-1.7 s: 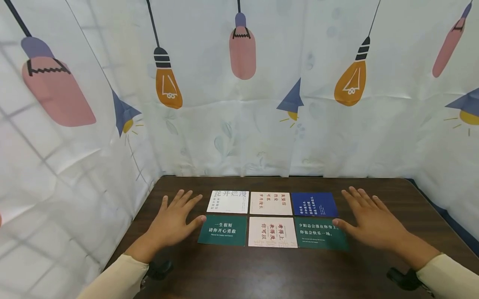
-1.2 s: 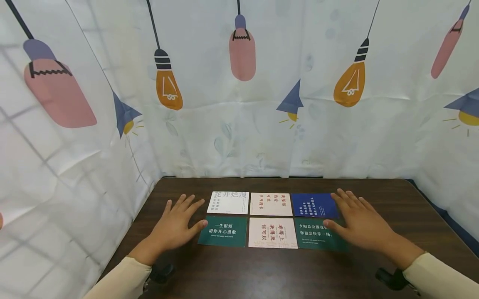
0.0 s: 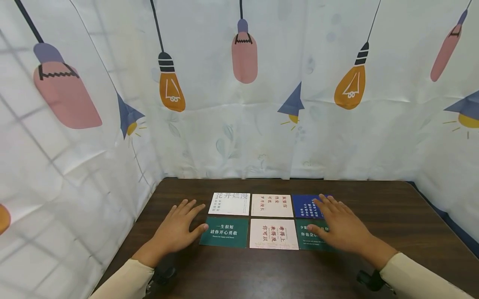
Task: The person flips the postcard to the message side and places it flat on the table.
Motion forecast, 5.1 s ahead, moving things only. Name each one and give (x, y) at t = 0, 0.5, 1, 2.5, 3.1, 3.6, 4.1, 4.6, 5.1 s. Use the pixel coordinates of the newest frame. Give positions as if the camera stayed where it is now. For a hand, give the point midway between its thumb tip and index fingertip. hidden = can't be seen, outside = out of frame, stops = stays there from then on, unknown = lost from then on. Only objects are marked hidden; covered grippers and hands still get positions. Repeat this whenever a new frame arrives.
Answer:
right hand: (306, 215) (298, 218) (292, 220) (270, 224) (263, 225) (260, 225) (254, 226) (252, 227) (249, 228)

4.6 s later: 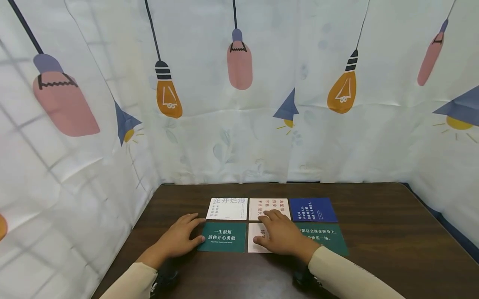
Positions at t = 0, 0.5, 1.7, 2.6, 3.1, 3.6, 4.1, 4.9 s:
right hand: (250, 231) (247, 232) (239, 234) (236, 236) (235, 236) (235, 235) (235, 234) (236, 229)

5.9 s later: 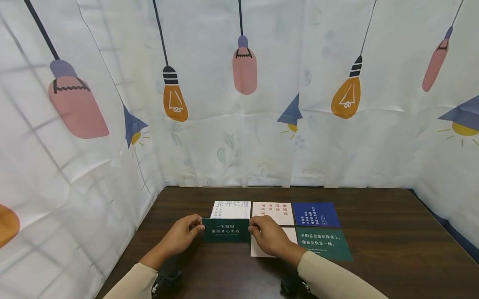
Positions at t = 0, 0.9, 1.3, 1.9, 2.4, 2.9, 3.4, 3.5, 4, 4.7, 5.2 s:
dark green postcard with white text and white back: (226, 231) (225, 229) (224, 229) (224, 232) (225, 234) (225, 238) (224, 240) stops
left hand: (195, 230) (195, 231) (192, 230) (195, 232) (197, 236) (197, 241) (196, 243) (196, 244) (195, 245) (197, 244) (202, 241)
right hand: (242, 233) (241, 233) (240, 233) (240, 235) (238, 241) (236, 246) (234, 248) (234, 248) (234, 251) (237, 249) (244, 246)

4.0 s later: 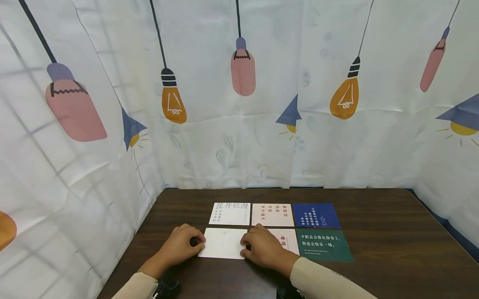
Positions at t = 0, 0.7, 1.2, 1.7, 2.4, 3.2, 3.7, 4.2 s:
left hand: (195, 248) (196, 246) (202, 243) (209, 244) (218, 244) (224, 245) (229, 244) (234, 244)
right hand: (234, 253) (237, 251) (244, 248) (252, 248) (261, 246) (270, 244) (274, 244) (279, 243)

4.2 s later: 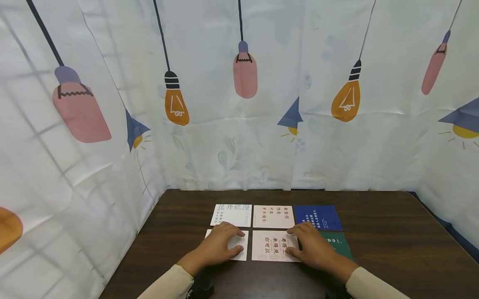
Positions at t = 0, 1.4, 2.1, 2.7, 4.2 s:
left hand: (235, 245) (245, 243) stops

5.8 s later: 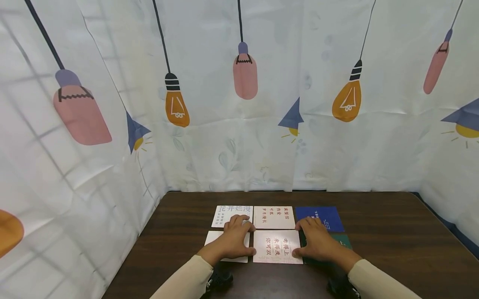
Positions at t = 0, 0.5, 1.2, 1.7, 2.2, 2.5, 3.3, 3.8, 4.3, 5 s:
right hand: (288, 246) (288, 246) (291, 242) (292, 240) (293, 237) (294, 242) stops

